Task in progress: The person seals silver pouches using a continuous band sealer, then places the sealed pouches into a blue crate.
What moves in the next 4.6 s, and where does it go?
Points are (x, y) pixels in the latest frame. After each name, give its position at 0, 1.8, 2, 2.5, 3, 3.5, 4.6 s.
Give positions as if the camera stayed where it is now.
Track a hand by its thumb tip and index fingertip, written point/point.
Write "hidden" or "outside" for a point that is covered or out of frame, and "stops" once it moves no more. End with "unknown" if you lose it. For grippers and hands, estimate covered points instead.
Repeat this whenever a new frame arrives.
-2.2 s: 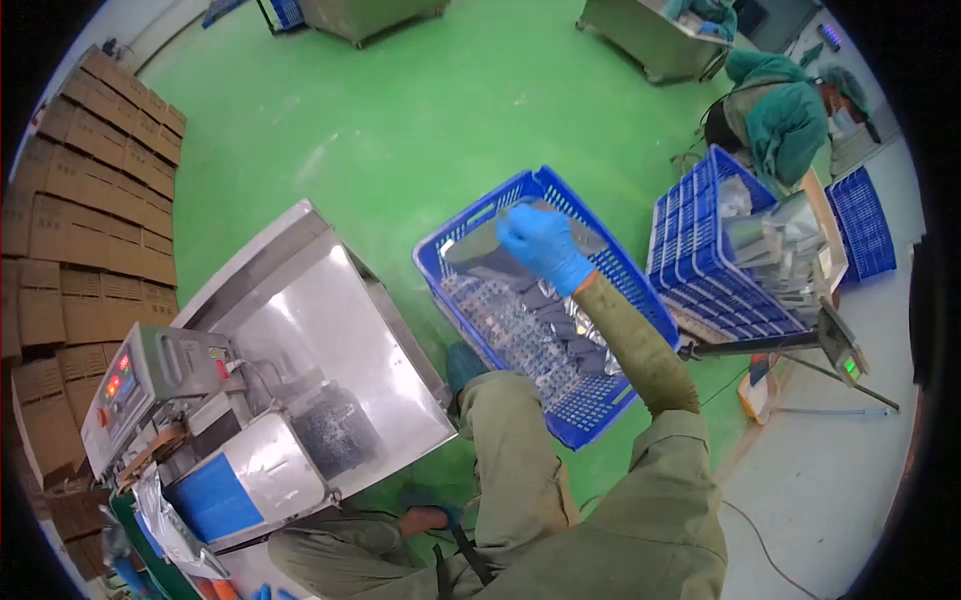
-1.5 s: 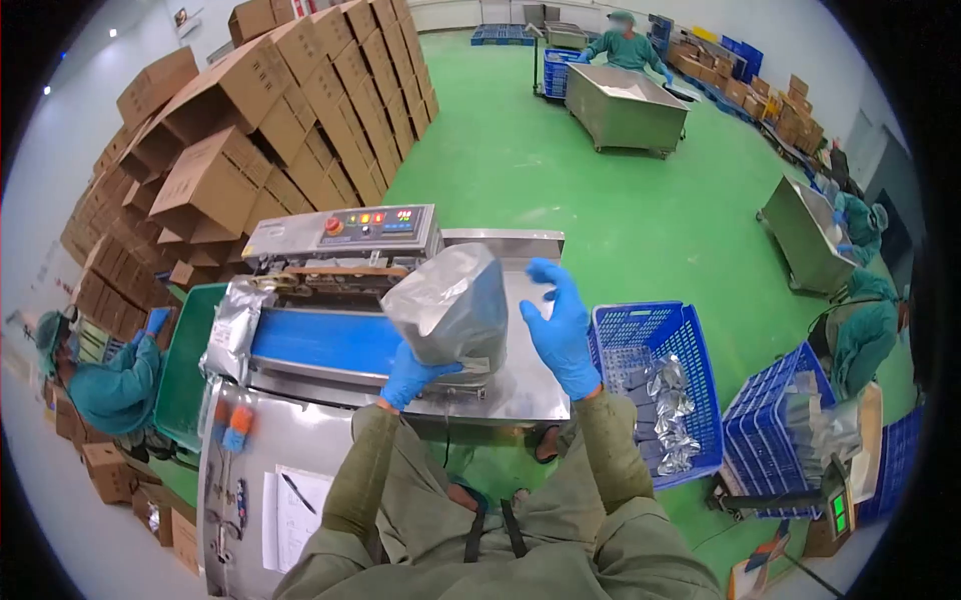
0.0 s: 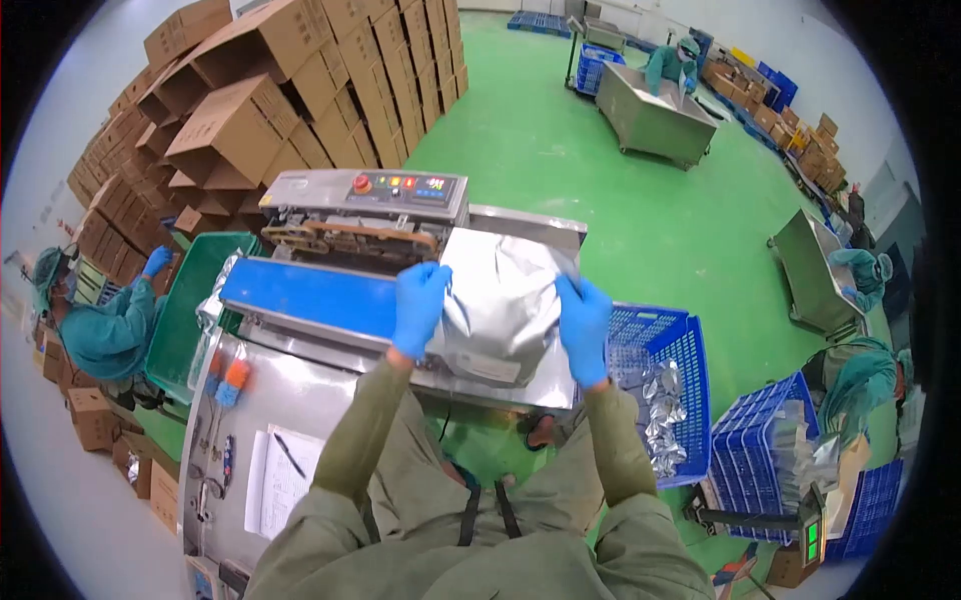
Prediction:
silver foil pouch: (499, 304) (222, 296) (222, 296) (222, 296) (222, 296) hidden hidden
silver foil pouch: hidden hidden (650, 339) (452, 281) (477, 320) (482, 319) (237, 301)

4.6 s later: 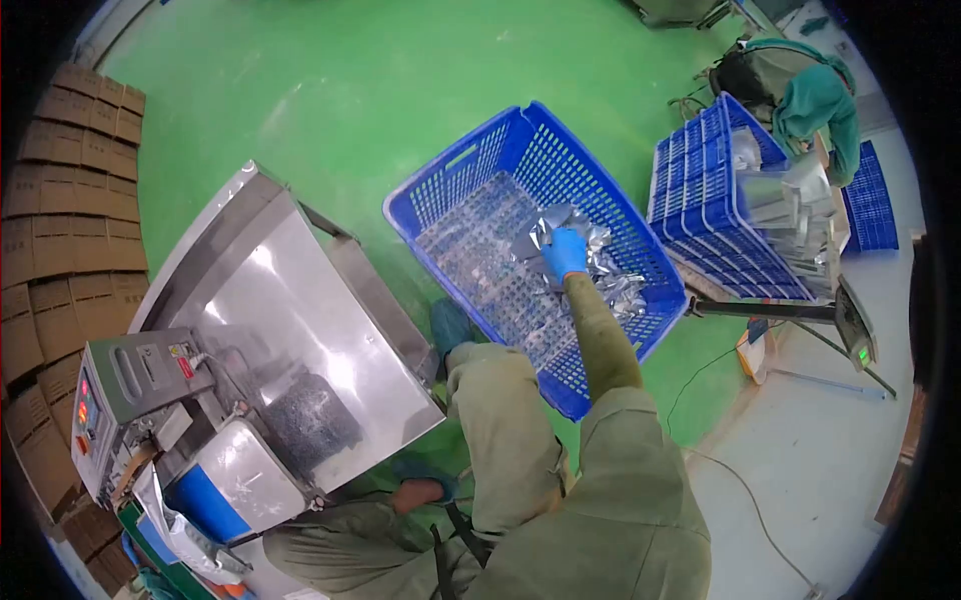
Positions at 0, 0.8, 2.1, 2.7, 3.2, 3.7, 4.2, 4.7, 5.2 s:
silver foil pouch: (547, 240) outside (238, 505) (199, 497) (163, 531) stops
silver foil pouch: hidden hidden hidden hidden (565, 255) (473, 259) (264, 283) (206, 404) (216, 429)
left hand: (241, 585)/(241, 581) (319, 557)/(229, 507) (176, 482)/(190, 482) (156, 484)/(157, 471) (221, 562)/(215, 557) unknown

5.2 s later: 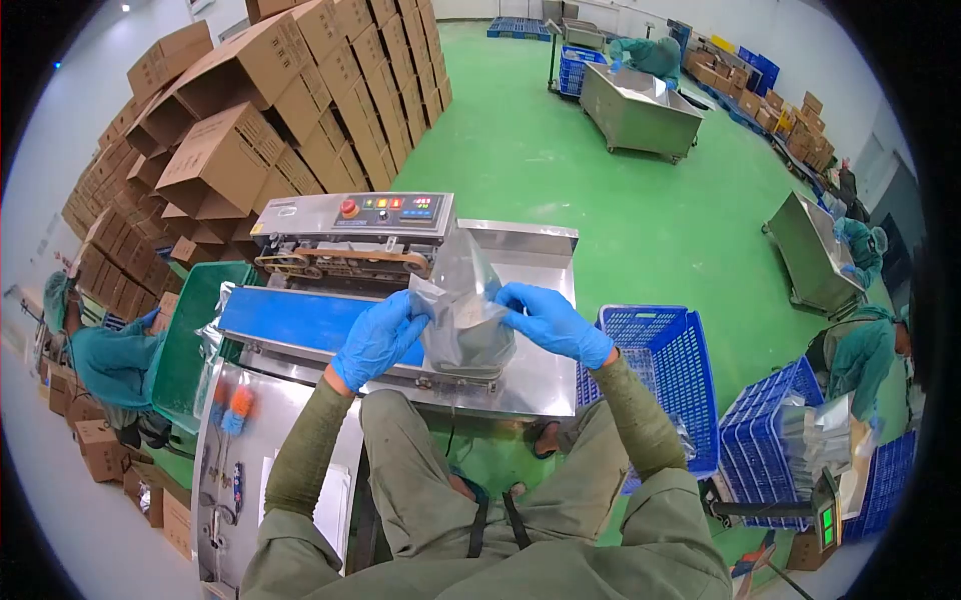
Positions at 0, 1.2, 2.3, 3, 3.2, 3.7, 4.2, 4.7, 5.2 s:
silver foil pouch: (463, 307) (448, 333) (320, 330) (231, 311) (231, 311) (231, 311) (231, 311) (231, 311) hidden
silver foil pouch: hidden hidden hidden (674, 413) (697, 374) (535, 310) (477, 297) (479, 305) (447, 326)
left hand: (427, 324)/(424, 314) (385, 314)/(385, 304) (351, 287)/(353, 290) (342, 390)/(332, 383) (508, 398)/(506, 379) (504, 351)/(495, 297) (432, 314)/(433, 287) (417, 291)/(421, 286) (409, 286)/(407, 294)
right hand: (504, 317)/(502, 304) (507, 314)/(507, 303) (503, 278)/(501, 289) (676, 412)/(675, 418) (704, 371)/(707, 376) (535, 239)/(523, 237) (528, 303)/(533, 291) (537, 306)/(538, 303) (495, 278)/(492, 297)

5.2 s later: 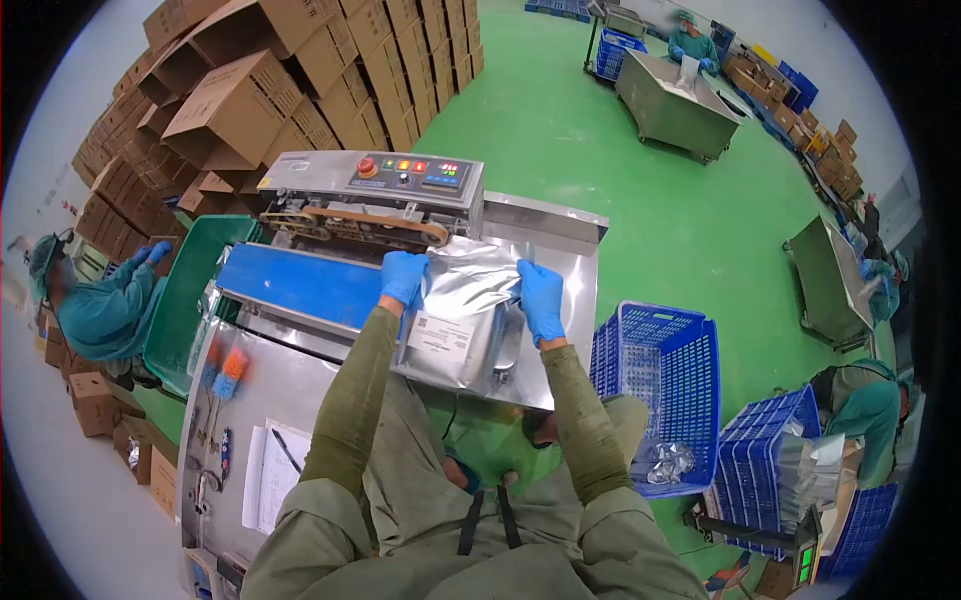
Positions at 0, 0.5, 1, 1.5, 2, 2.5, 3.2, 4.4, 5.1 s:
silver foil pouch: (463, 307) (400, 297) (227, 263) (227, 263) (227, 263) (227, 263) hidden hidden hidden
silver foil pouch: hidden hidden (681, 441) (699, 431) (789, 378) (450, 318) (433, 366) (418, 290) (434, 244)
silver foil pouch: hidden hidden hidden (671, 467) (671, 467) (671, 467) (671, 467) (671, 467) (686, 447)
left hand: (425, 258)/(421, 266) (364, 249)/(364, 255) (360, 324)/(354, 319) (381, 387)/(371, 373) (649, 381)/(642, 316) (450, 361)/(439, 317) (382, 297)/(386, 282) (365, 247)/(368, 241) (573, 443)/(569, 425)
right hand: (522, 262)/(516, 282) (457, 260)/(459, 261) (678, 445)/(688, 449) (695, 430)/(694, 437) (664, 339)/(671, 349) (507, 319)/(504, 286) (507, 310)/(505, 284) (533, 269)/(528, 278) (695, 442)/(695, 444)

